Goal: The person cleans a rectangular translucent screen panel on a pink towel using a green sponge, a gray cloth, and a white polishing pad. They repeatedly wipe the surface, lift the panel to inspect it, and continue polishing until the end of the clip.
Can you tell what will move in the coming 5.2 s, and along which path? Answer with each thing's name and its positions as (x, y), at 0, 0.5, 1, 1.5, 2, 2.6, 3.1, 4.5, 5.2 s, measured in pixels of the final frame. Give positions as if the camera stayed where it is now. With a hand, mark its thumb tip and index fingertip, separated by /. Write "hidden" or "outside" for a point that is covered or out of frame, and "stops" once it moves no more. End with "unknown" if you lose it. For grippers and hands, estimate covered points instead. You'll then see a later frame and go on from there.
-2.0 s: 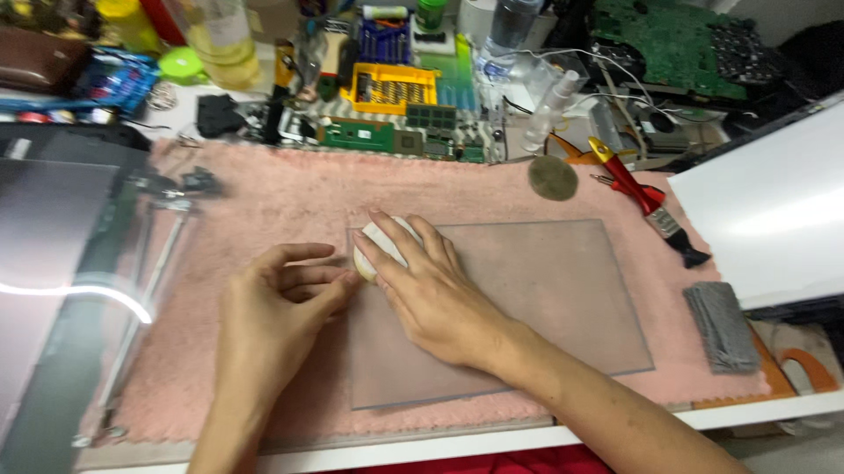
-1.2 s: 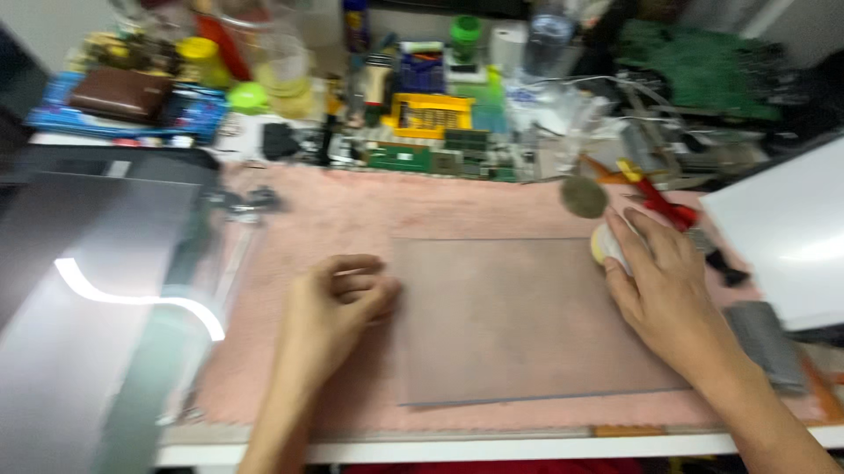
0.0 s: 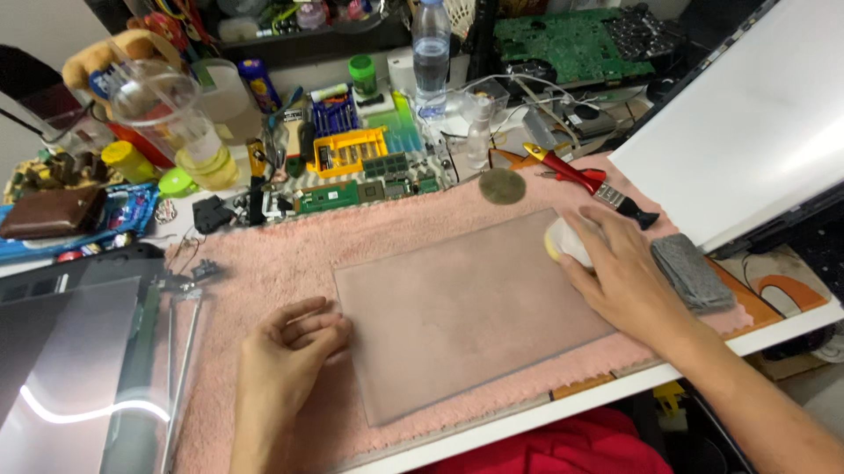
translucent rectangular screen panel: (477, 308) (480, 302) (477, 300) (476, 296) (460, 307) (480, 300) stops
round white polishing pad: (568, 241) (393, 339) (611, 256) (394, 376) (610, 295) (406, 277) (372, 273) (376, 325) (397, 335)
left hand: (344, 324)/(332, 305) (349, 327)/(337, 306) (342, 317)/(333, 303) (372, 338)/(358, 316) (365, 341)/(353, 319) (376, 339)/(331, 273) (376, 340)/(317, 265) (339, 317)/(350, 288) (365, 333)/(352, 289)
right hand: (563, 261)/(559, 217) (395, 366)/(386, 341) (600, 279)/(599, 260) (402, 408)/(377, 382) (602, 322)/(589, 292) (409, 308)/(385, 277) (373, 298)/(341, 274) (396, 358)/(361, 343) (408, 372)/(378, 356)

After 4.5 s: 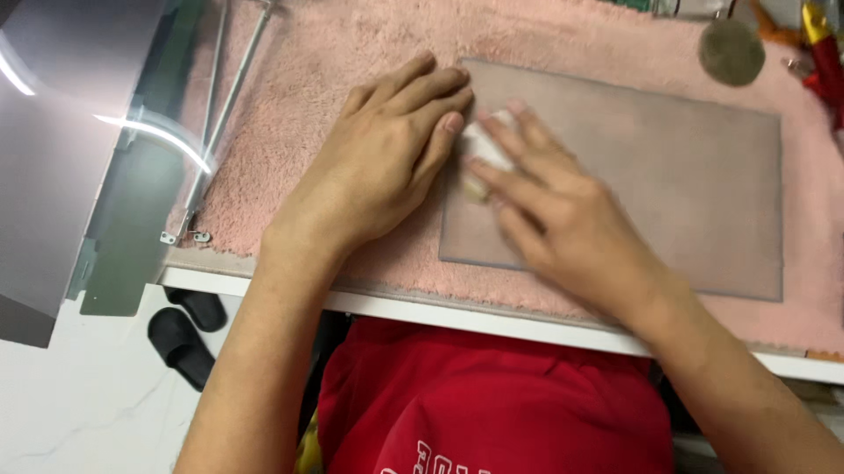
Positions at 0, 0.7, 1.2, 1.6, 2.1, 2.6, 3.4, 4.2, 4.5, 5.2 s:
round white polishing pad: (492, 155) (517, 180) (566, 226) (582, 163) (580, 98) (591, 136) (589, 236) (647, 194) (688, 167) (721, 130)
left hand: (456, 122)/(473, 91) (471, 160)/(476, 94) (475, 169)/(485, 89) (458, 180)/(470, 98) (474, 172)/(490, 85) (522, 191)/(520, 123) (515, 199)/(519, 129) (513, 205)/(517, 130) (518, 196)/(519, 123) (494, 208)/(493, 134)
right hand: (495, 207)/(463, 170) (509, 230)/(483, 194) (562, 256)/(538, 217) (579, 179)/(543, 159) (573, 137)/(547, 100) (575, 168)/(585, 155) (613, 254)/(570, 236) (633, 239)/(627, 211) (671, 199)/(658, 179) (699, 162)/(685, 152)

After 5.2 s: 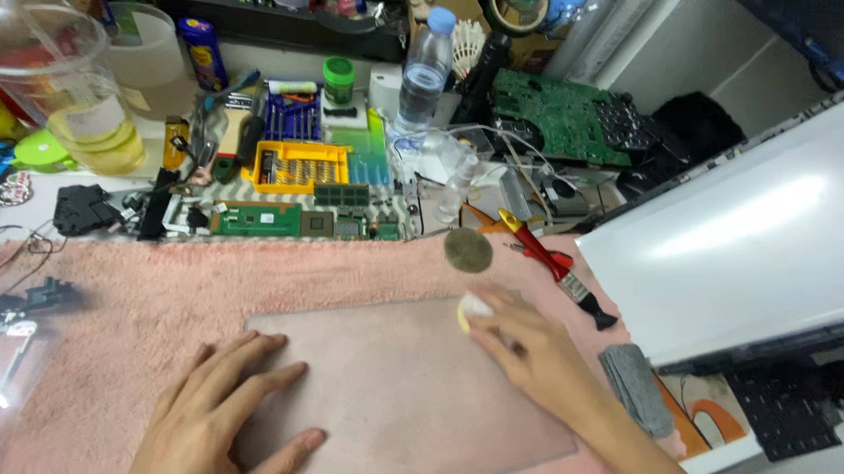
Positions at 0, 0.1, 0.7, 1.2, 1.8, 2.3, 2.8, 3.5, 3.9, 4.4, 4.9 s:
round white polishing pad: (477, 312) (462, 319) (505, 312) (474, 406) (474, 452) (385, 468) (581, 405) (250, 463) (441, 395) (554, 349) (247, 446)
left hand: (317, 438)/(298, 368) (317, 437)/(299, 367) (307, 443)/(296, 372) (305, 433)/(289, 365) (275, 417)/(286, 387) (276, 427)/(275, 388) (263, 426)/(272, 390) outside/(229, 379) outside/(228, 371) outside/(236, 376) outside/(242, 378)
right hand: (471, 342)/(462, 333) (462, 348)/(453, 343) (494, 335)/(487, 315) (476, 436)/(461, 409) outside/(453, 463) outside (568, 423)/(558, 401) outside/(210, 468) (437, 433)/(414, 370) (565, 356)/(551, 331) (267, 469)/(233, 450)

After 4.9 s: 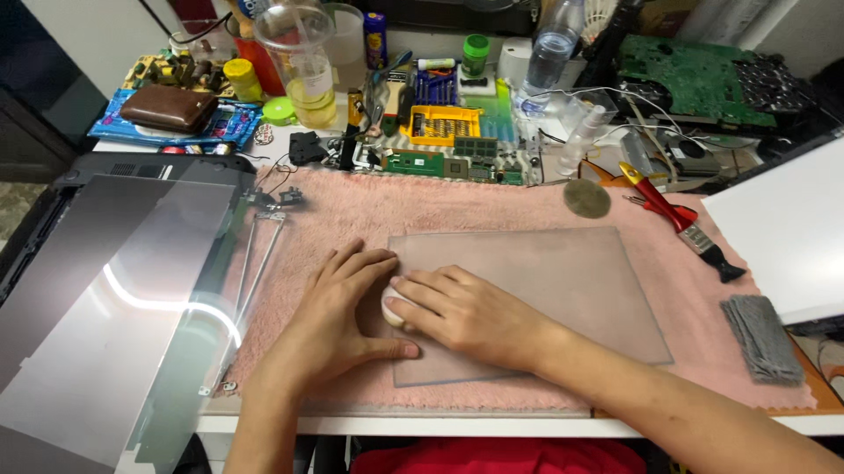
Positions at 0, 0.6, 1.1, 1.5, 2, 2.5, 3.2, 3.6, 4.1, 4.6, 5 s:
translucent rectangular screen panel: (521, 303) (521, 303) (521, 303) (521, 303) (521, 303) (521, 303) (521, 303) (521, 303) (532, 319) (511, 306) (527, 321)
round white polishing pad: (406, 304) (551, 291) (658, 256) (416, 273) (640, 264) (463, 248) (600, 261) (683, 228) (670, 229) (700, 229) (700, 229)
left hand: (418, 359)/(400, 264) (414, 361)/(399, 266) (417, 360)/(403, 263) (408, 366)/(392, 244) (403, 374)/(394, 246) (400, 380)/(389, 247) (388, 377)/(379, 243) (397, 330)/(375, 238) (411, 296)/(416, 267) (343, 273)/(350, 249) (358, 277)/(365, 256)
right hand: (418, 323)/(397, 305) (580, 335)/(535, 306) (691, 292)/(636, 262) (421, 305)/(392, 293) (659, 304)/(616, 275) (467, 282)/(434, 258) (596, 304)/(555, 273) (702, 272)/(647, 233) (690, 274)/(658, 215) (751, 266)/(658, 254) (727, 340)/(672, 285)

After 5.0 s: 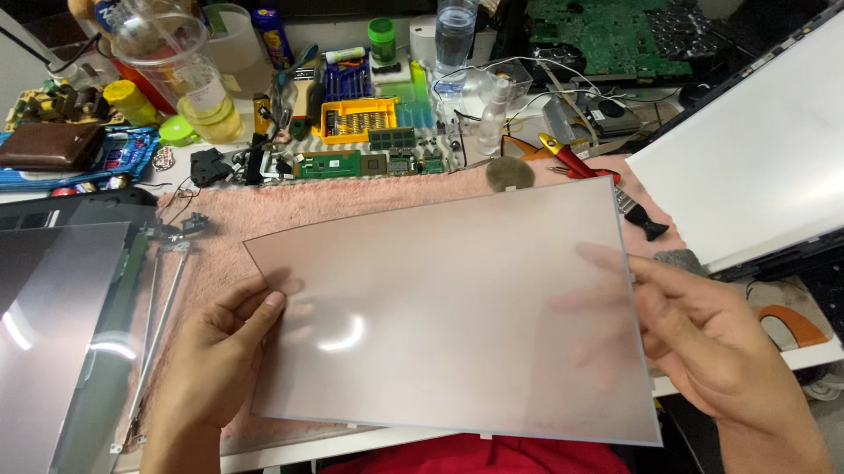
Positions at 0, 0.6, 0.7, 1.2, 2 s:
translucent rectangular screen panel: (455, 316) (466, 311) (467, 311) (412, 306) (443, 307)
left hand: (277, 299)/(287, 274) (283, 301)/(294, 273) (281, 301)/(293, 273) (263, 301)/(273, 276) (319, 305)/(314, 288)
right hand: (641, 307)/(591, 257) (633, 292)/(598, 252) (635, 289)/(601, 248) (594, 240)/(605, 187) (449, 220)/(441, 182)

